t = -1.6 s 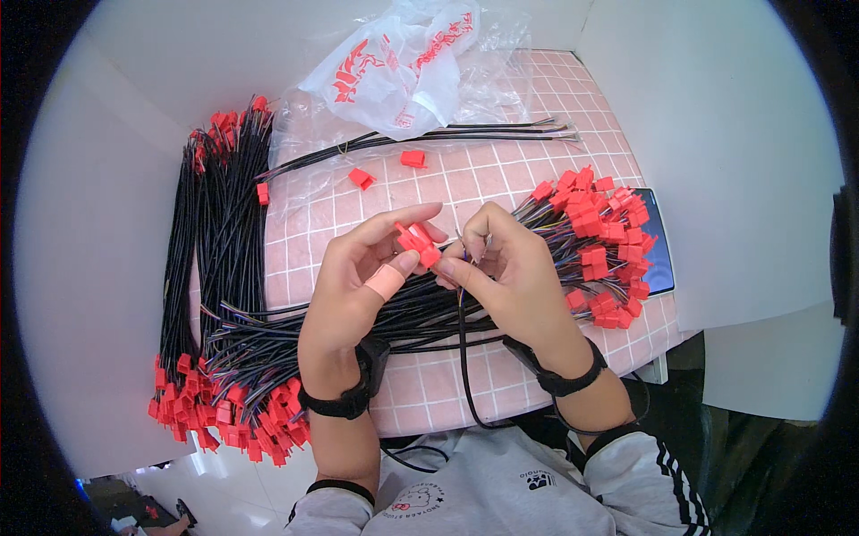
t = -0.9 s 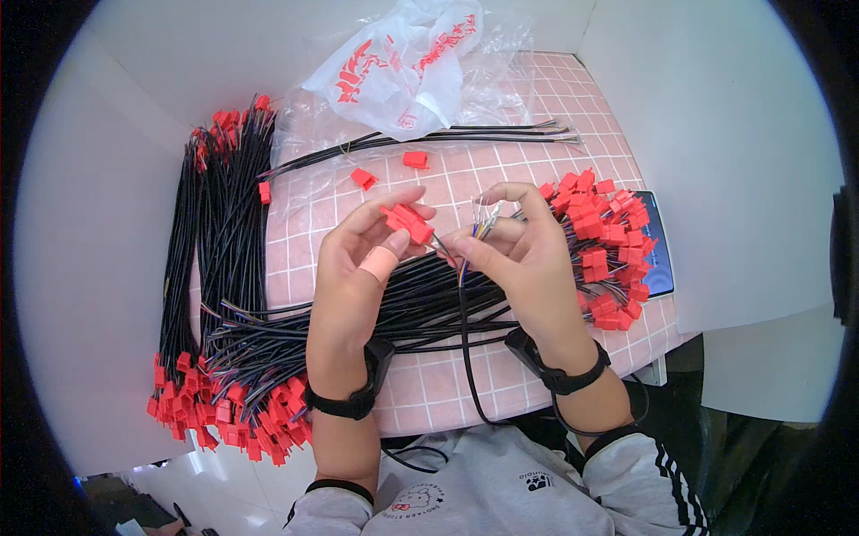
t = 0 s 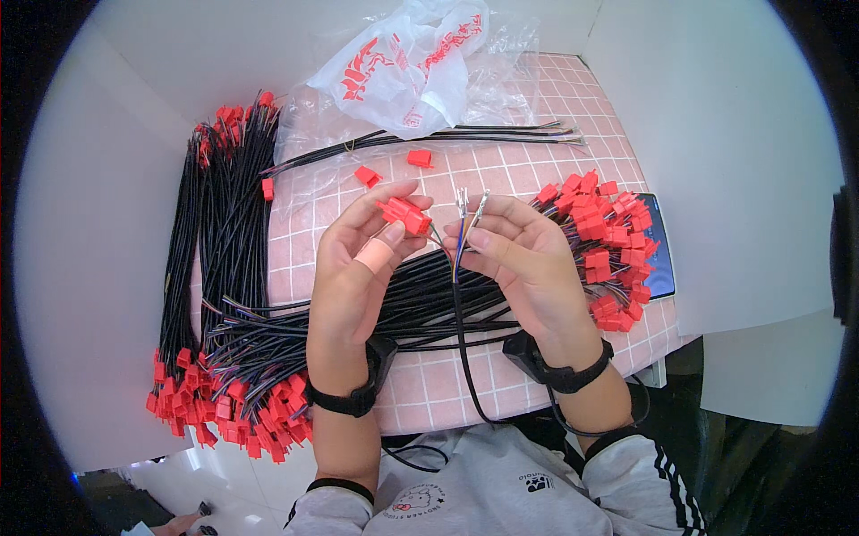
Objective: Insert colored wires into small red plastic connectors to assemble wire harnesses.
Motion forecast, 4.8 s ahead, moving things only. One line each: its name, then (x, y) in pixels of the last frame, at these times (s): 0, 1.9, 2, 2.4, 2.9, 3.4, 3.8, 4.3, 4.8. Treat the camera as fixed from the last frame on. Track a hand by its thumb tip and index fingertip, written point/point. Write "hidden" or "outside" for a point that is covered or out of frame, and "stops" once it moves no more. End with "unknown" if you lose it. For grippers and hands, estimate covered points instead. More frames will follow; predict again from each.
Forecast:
red plastic connector: (405, 216) (416, 222) stops
left hand: (402, 225)/(408, 184) (418, 237)/(419, 196) (417, 236)/(418, 195) (424, 240)/(427, 200) (425, 237)/(427, 194) (424, 235)/(427, 193) (425, 236)/(430, 194) (409, 224)/(418, 193) (415, 223)/(422, 198)
right hand: (483, 230)/(469, 203) (483, 233)/(472, 239) (482, 234)/(473, 235) (467, 249)/(472, 237) (465, 251)/(475, 244) (464, 252)/(469, 244) (468, 241)/(469, 239) (467, 248)/(460, 232) (465, 254)/(467, 245)

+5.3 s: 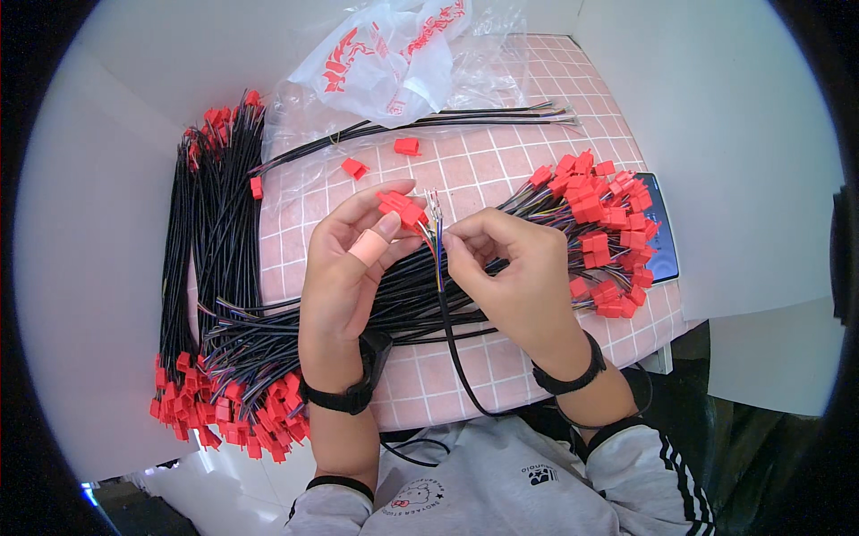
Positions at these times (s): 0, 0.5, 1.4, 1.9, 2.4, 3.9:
black cable with colored wires: (459, 373) (463, 372) (471, 372) (475, 373) (481, 374) (459, 371)
right hand: (451, 243)/(459, 240) (451, 248)/(463, 250) (458, 242)/(460, 243) (452, 248)/(453, 253) (449, 239)/(452, 242) (444, 261)/(451, 263)

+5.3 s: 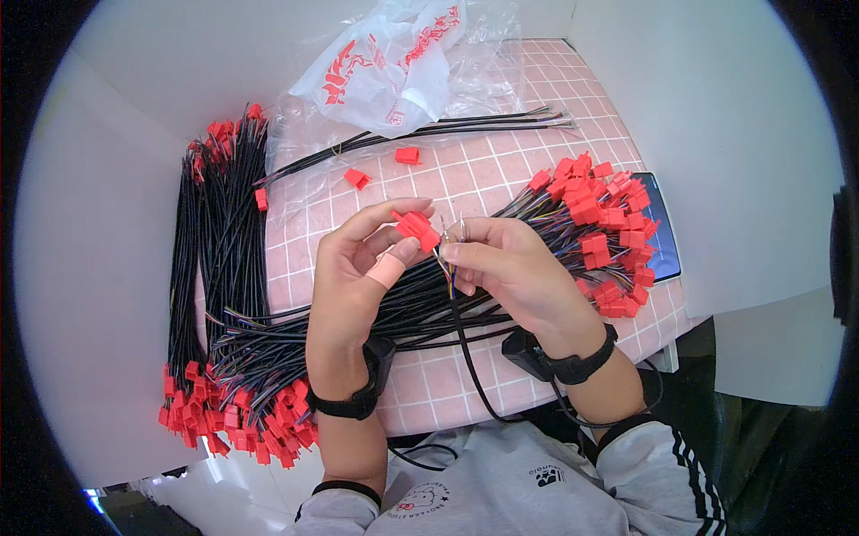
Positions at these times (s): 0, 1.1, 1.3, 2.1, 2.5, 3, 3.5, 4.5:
right hand: (445, 246)/(439, 256) (448, 268)/(458, 283) (445, 270)/(455, 284) (445, 266)/(453, 277) (444, 264)/(448, 275) (440, 264)/(442, 275) (445, 269)/(452, 265) (446, 247)/(462, 243)

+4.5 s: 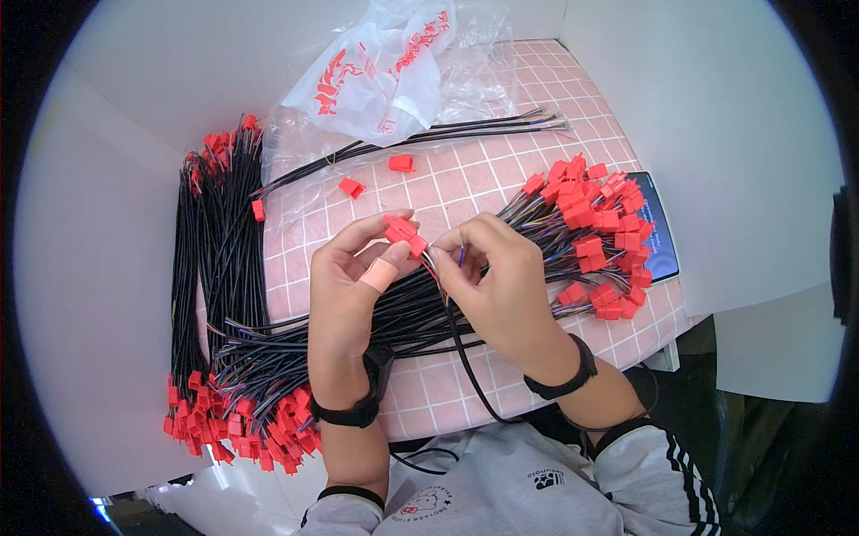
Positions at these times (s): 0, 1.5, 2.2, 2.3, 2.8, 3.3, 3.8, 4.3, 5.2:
black cable with colored wires: (472, 381) (483, 379) (485, 379) (483, 381) (490, 381) (503, 381) (502, 385) (501, 383) (496, 378)
left hand: (407, 245)/(405, 215) (397, 243)/(395, 209) (399, 244)/(395, 208) (395, 244)/(391, 208) (405, 245)/(402, 209) (387, 237)/(386, 196) (398, 244)/(390, 198) (397, 241)/(389, 200) (399, 244)/(387, 205)

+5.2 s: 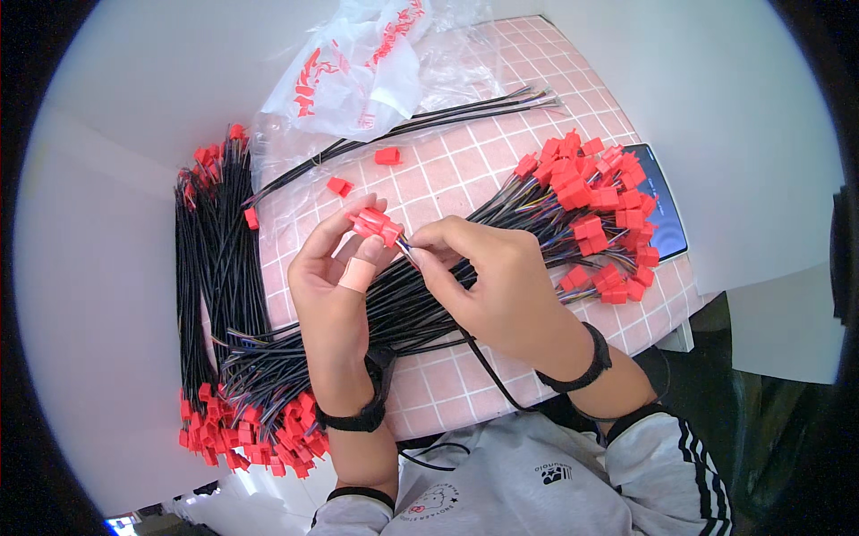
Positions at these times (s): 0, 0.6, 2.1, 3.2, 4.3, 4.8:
red plastic connector: (378, 226) (380, 228) (355, 249) (379, 267) (364, 255) (390, 174)
black cable with colored wires: (493, 377) (497, 382) (472, 426) (476, 425) (471, 427) (476, 414)
left hand: (381, 242)/(367, 202) (383, 244)/(369, 201) (360, 271)/(352, 214) (379, 294)/(375, 235) (371, 269)/(366, 211) (421, 294)/(425, 250)
right hand: (431, 254)/(430, 244) (427, 261)/(432, 252) (399, 322)/(407, 295) (417, 329)/(422, 301) (413, 303)/(421, 293) (427, 266)/(428, 251)

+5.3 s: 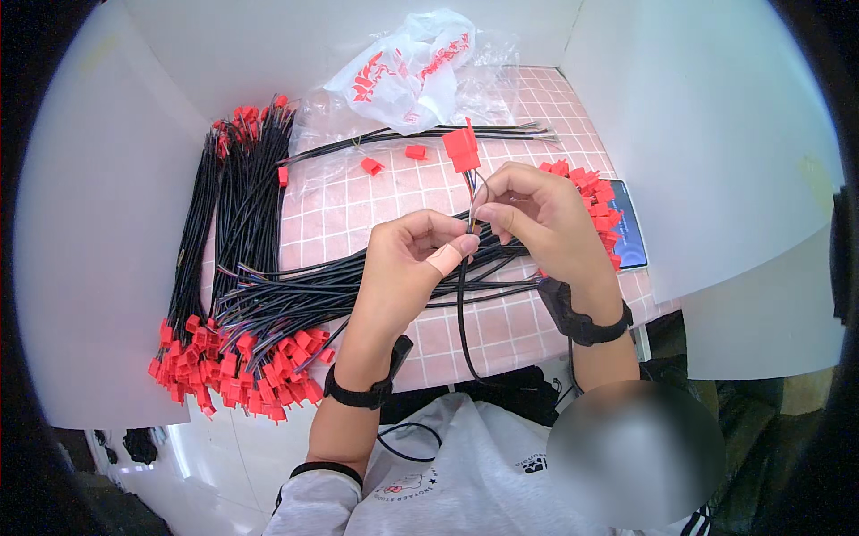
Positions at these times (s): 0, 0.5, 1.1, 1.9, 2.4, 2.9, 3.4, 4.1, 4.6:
red plastic connector: (462, 149) (476, 141) (481, 157) (473, 156) (475, 163) (530, 164) (689, 124) hidden hidden
black cable with colored wires: (463, 338) (464, 336) (453, 338) (449, 340) (449, 340) (452, 339) (464, 148) hidden hidden
left hand: (471, 242)/(471, 234) (475, 244)/(477, 230) (482, 255)/(482, 242) (475, 256)/(477, 238) (471, 262)/(476, 244) (490, 266)/(500, 248) (284, 232)/(297, 201) (435, 228)/(428, 209) (380, 180)/(375, 174)
right hand: (484, 210)/(483, 209) (489, 223)/(482, 214) (497, 225)/(499, 221) (489, 232)/(489, 227) (497, 210)/(491, 198) (523, 206)/(511, 199) (678, 127)/(676, 115) (531, 154)/(529, 128) (518, 134)/(516, 124)

